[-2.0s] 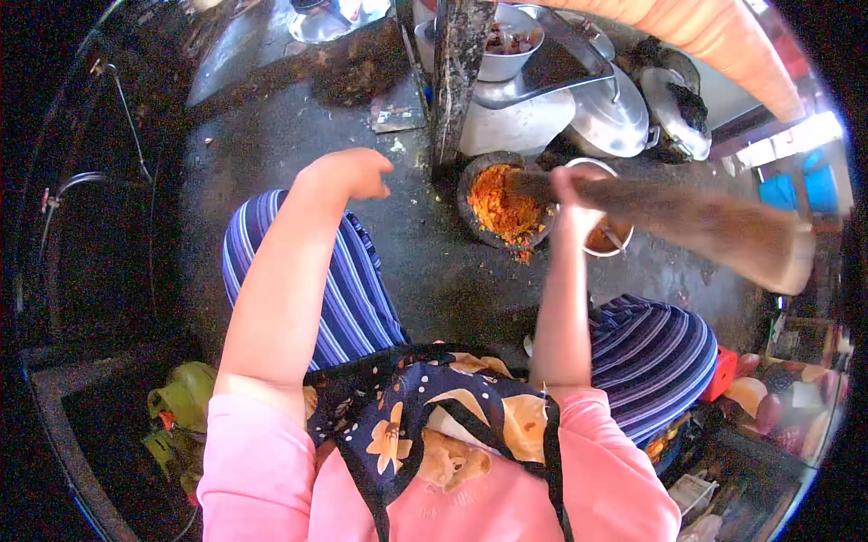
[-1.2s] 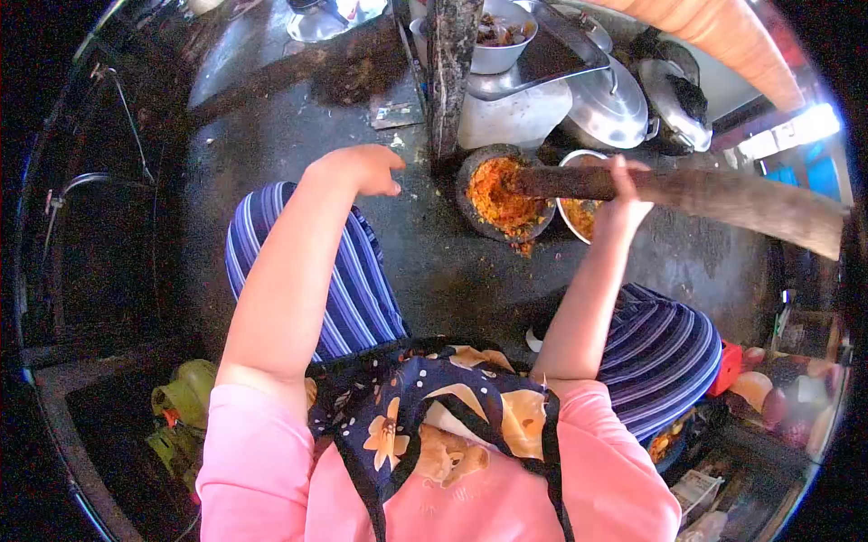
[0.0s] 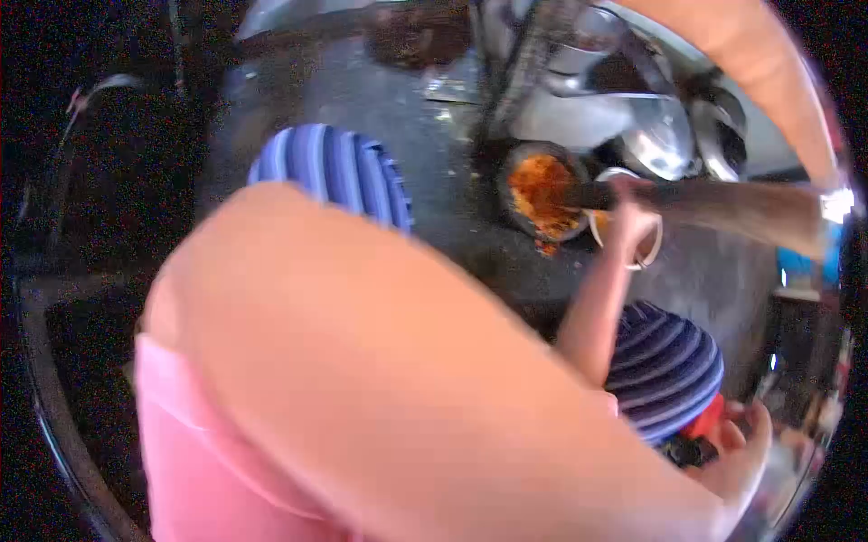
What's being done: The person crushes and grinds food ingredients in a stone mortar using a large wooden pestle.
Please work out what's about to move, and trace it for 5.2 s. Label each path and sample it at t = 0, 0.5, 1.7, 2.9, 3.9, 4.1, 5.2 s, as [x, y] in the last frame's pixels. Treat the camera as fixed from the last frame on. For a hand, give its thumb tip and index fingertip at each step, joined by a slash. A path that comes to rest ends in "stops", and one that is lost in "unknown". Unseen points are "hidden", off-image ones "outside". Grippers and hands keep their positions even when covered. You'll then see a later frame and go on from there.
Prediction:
large wooden pestle: [678, 202] [671, 204] [681, 223] [721, 205] [716, 201] [660, 223] [695, 224]
left hand: [632, 486]/[699, 417] [341, 195]/[377, 128] [386, 141]/[362, 131] [374, 139]/[350, 130] [378, 137]/[355, 124] [388, 139]/[366, 123] [401, 136]/[378, 121]
right hand: [621, 182]/[630, 178] [607, 166]/[620, 168] [634, 187]/[644, 195] [653, 173]/[668, 178] [639, 161]/[650, 171] [591, 177]/[602, 183] [646, 186]/[658, 192]

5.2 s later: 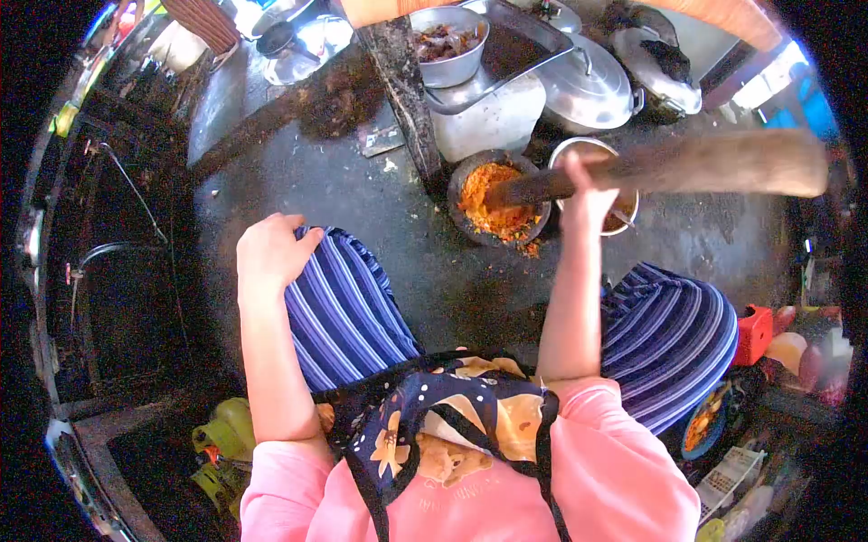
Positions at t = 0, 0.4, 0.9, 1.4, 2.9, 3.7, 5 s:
large wooden pestle: [637, 169] [615, 203] [616, 201] [612, 199] [591, 155] [596, 193] [634, 129]
left hand: [315, 231]/[298, 224] [318, 232]/[302, 221] [322, 231]/[304, 221] [321, 231]/[303, 220] [305, 243]/[294, 230] [428, 447]/[459, 436] [365, 536]/[386, 506]
right hand: [568, 158]/[585, 156] [556, 181]/[574, 183] [553, 185]/[569, 182] [547, 184]/[564, 182] [505, 184]/[524, 172] [528, 175]/[543, 168] [552, 135]/[568, 134]

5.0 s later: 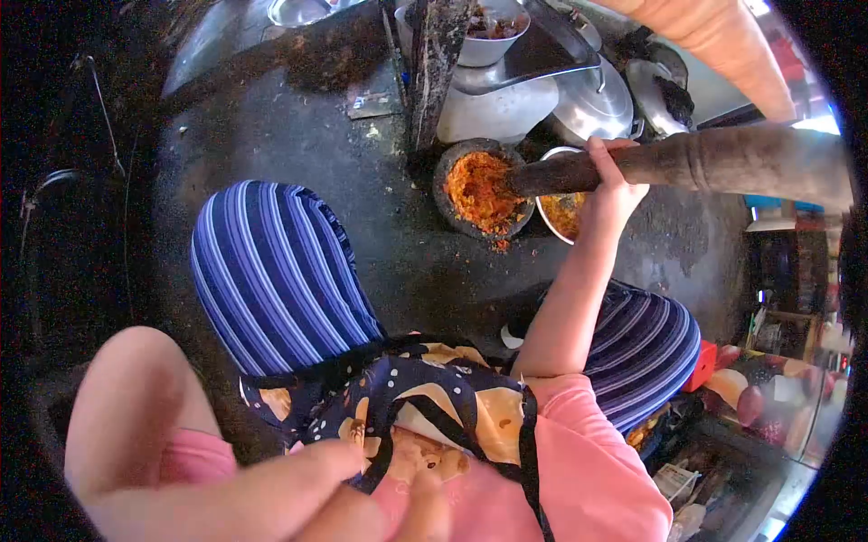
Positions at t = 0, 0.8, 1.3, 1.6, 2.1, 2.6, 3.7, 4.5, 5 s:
large wooden pestle: [665, 163] [614, 188] [606, 198] [624, 181] [620, 181] [630, 178] [598, 198] [648, 165] [656, 174]
left hand: outside/[453, 540] [477, 517]/[468, 505] [479, 401]/[471, 393] [432, 327]/[431, 324] [418, 315]/[422, 309] [418, 312]/[420, 306] [426, 314]/[427, 307] [430, 310]/[433, 305] [430, 307]/[436, 306]
right hand: [586, 144]/[600, 148] [527, 171]/[559, 163] [539, 165]/[551, 167] [555, 156]/[568, 157] [560, 162]/[573, 162] [565, 160]/[583, 159] [520, 181]/[530, 178] [551, 148]/[567, 149] [567, 149]/[584, 149]

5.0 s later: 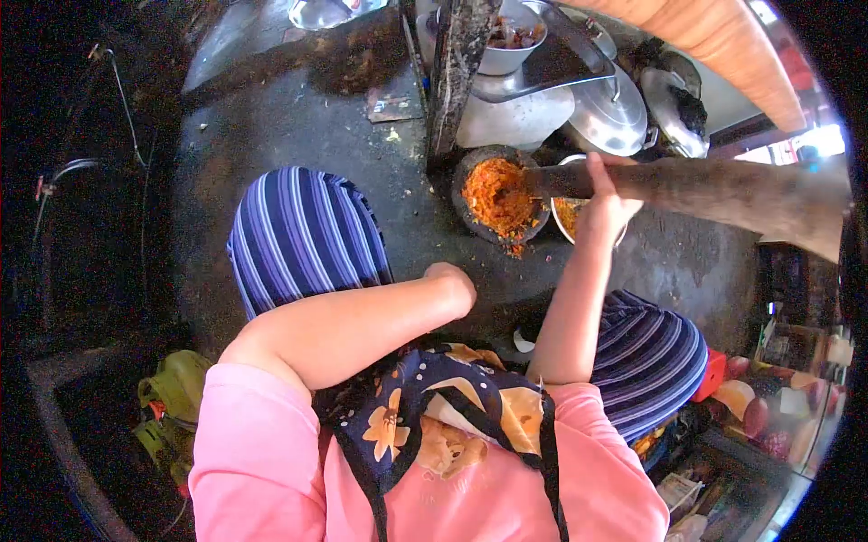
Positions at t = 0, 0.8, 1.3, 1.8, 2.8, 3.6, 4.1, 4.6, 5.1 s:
large wooden pestle: [665, 184] [627, 218] [628, 221] [597, 204] [587, 205] [642, 161] [643, 149] [632, 173] [619, 170]
left hand: [445, 307]/[451, 306] [451, 318]/[455, 312] [470, 336]/[466, 334] [463, 343]/[461, 340] [475, 382]/[476, 375] [467, 363]/[464, 358] [468, 366]/[463, 359] [465, 362]/[460, 357] [475, 374]/[469, 367]
right hand: [580, 158]/[596, 159] [564, 183]/[580, 184] [560, 188]/[571, 192] [531, 189]/[545, 191] [543, 181]/[550, 188] [560, 174]/[572, 178] [566, 171]/[580, 168] [565, 165]/[577, 168] [545, 168]/[554, 174]

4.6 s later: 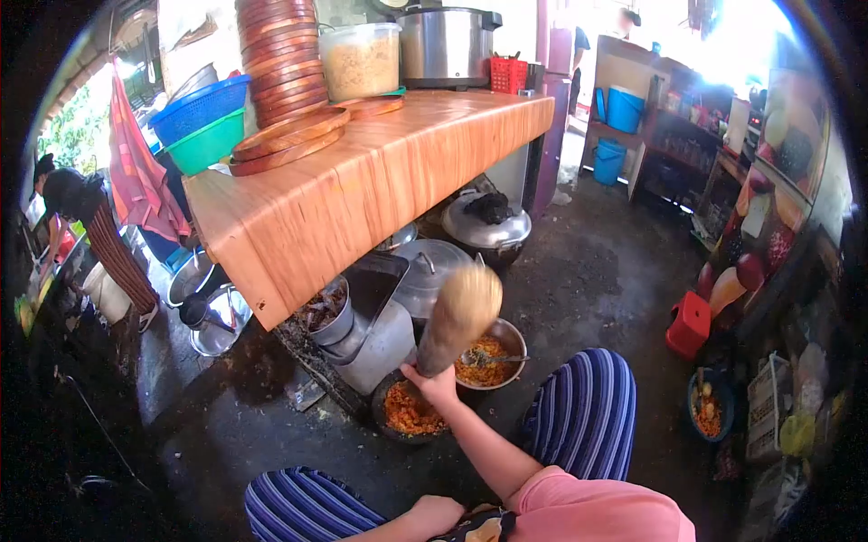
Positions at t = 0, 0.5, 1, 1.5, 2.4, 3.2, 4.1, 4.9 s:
large wooden pestle: [448, 332] [438, 340] [430, 328] [431, 320] [446, 314] [459, 355] [461, 378] [466, 323]
right hand: [405, 370]/[417, 363] [397, 382]/[407, 379] [398, 386]/[409, 383] [405, 379]/[416, 370] [400, 371]/[411, 368] [406, 390]/[416, 383] [407, 392]/[415, 386] [418, 353]/[429, 346]

